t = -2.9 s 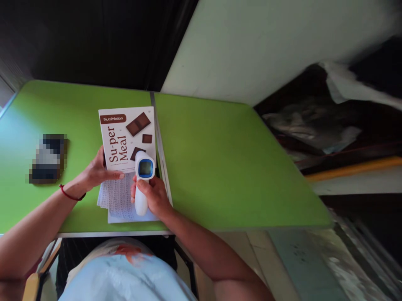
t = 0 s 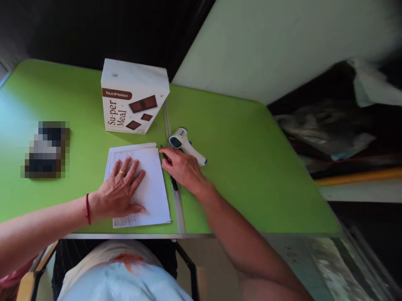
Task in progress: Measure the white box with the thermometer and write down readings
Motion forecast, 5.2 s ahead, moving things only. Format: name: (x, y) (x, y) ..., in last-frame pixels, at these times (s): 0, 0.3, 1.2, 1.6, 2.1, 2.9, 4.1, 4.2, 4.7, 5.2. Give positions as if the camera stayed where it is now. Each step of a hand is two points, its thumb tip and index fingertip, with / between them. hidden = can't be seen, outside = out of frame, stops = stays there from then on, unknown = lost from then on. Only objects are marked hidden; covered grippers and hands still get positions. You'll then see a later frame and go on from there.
black pen: (171, 174) (167, 155) (170, 159) stops
left hand: (144, 212)/(142, 174) (146, 217)/(142, 176) (151, 223)/(145, 184) stops
right hand: (165, 158)/(158, 152) (152, 144)/(151, 136) (140, 158)/(140, 161) (139, 158)/(140, 161) (139, 158)/(140, 162) (140, 158)/(141, 161) stops

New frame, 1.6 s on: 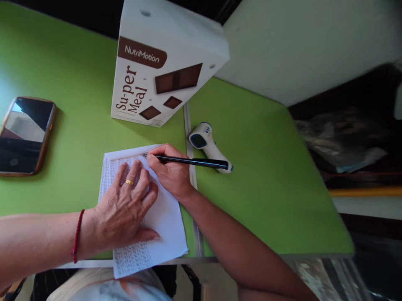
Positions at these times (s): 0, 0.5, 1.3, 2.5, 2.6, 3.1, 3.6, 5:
black pen: (187, 161) (187, 161) (187, 161) (193, 159) (193, 160) (190, 160) (192, 160) (175, 209)
left hand: (158, 237)/(152, 188) (158, 237)/(152, 188) (157, 236)/(151, 187) (156, 236)/(151, 186) (157, 236)/(151, 186) (156, 236)/(151, 186) (157, 236)/(151, 186) (145, 171)/(136, 165)
right hand: (149, 155)/(149, 159) (149, 155)/(149, 160) (150, 155)/(151, 160) (153, 154)/(153, 158) (154, 154)/(153, 158) (152, 154)/(153, 159) (154, 153)/(154, 158) (177, 152)/(162, 147)

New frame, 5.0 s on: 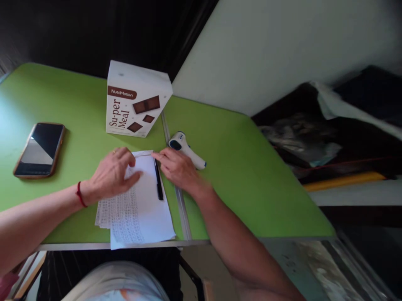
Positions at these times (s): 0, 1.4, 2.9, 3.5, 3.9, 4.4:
white Super Meal box: (135, 101) hidden (145, 116) (145, 115) (132, 101) (128, 104)
white and blue infrared thermometer: (185, 149) (158, 160) (156, 162) (163, 162) (169, 157) (176, 145)
right hand: (164, 158)/(152, 155) (152, 163)/(149, 163) (150, 164)/(143, 165) (151, 168)/(156, 170) (159, 162)/(161, 165) (168, 150)/(170, 155)

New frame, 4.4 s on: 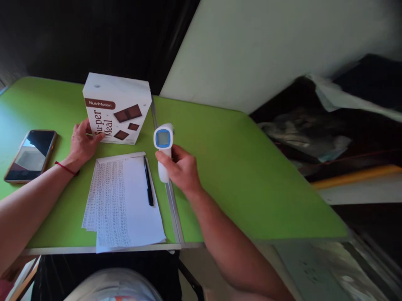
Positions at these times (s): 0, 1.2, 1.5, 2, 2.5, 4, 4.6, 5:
white and blue infrared thermometer: (164, 148) (166, 159) stops
black pen: (148, 181) (159, 181) (164, 179) (160, 158) (158, 162) stops
left hand: (102, 136)/(96, 126) (136, 202)/(129, 174) (138, 203)/(131, 174) (141, 202)/(136, 174) stops
right hand: (155, 153)/(160, 158) (156, 162)/(148, 154) (147, 162)/(148, 155) (137, 161)/(140, 162) (137, 160)/(139, 165) stops

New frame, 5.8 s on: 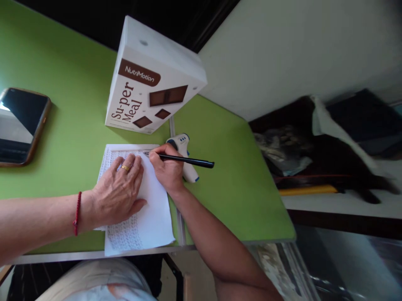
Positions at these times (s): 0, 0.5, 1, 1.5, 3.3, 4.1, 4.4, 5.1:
white Super Meal box: (151, 82) (151, 82) (151, 82) (151, 82) (140, 85) (151, 101) stops
white and blue infrared thermometer: (185, 156) (185, 156) (185, 156) (185, 156) (187, 138) (165, 161) stops
black pen: (181, 159) (183, 160) (180, 159) (180, 158) (158, 170) stops
left hand: (142, 198)/(139, 167) (143, 198)/(139, 167) (142, 198)/(139, 167) (143, 197)/(139, 166) (124, 115)/(111, 98) (128, 118)/(122, 117) (131, 124)/(122, 117) (131, 127)/(124, 116)
right hand: (151, 151)/(153, 157) (152, 150)/(154, 157) (151, 151)/(151, 156) (151, 151)/(151, 157) (172, 145)/(175, 140) (147, 162)/(140, 156) (147, 160)/(140, 157) (144, 160)/(140, 160)

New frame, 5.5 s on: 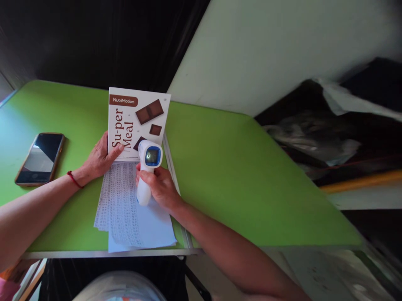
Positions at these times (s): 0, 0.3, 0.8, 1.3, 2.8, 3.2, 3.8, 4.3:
white Super Meal box: (137, 125) (136, 125) (136, 124) (135, 124) (135, 124) (136, 122) (130, 116) (134, 116)
white and blue infrared thermometer: (148, 168) (147, 168) (147, 168) (146, 167) (146, 168) (157, 159) (174, 152) (175, 150)
left hand: (124, 145)/(120, 137) (124, 145)/(121, 137) (124, 146)/(120, 137) (124, 146)/(120, 138) (124, 145)/(120, 138) (122, 142)/(116, 131) (119, 142)/(106, 123) (117, 146)/(111, 137)
right hand: (136, 170)/(136, 172) (135, 172)/(136, 172) (134, 171)/(139, 175) (134, 172)/(139, 175) (134, 173)/(142, 176) (146, 164)/(149, 169) (170, 158)/(176, 160) (153, 169)/(158, 166)

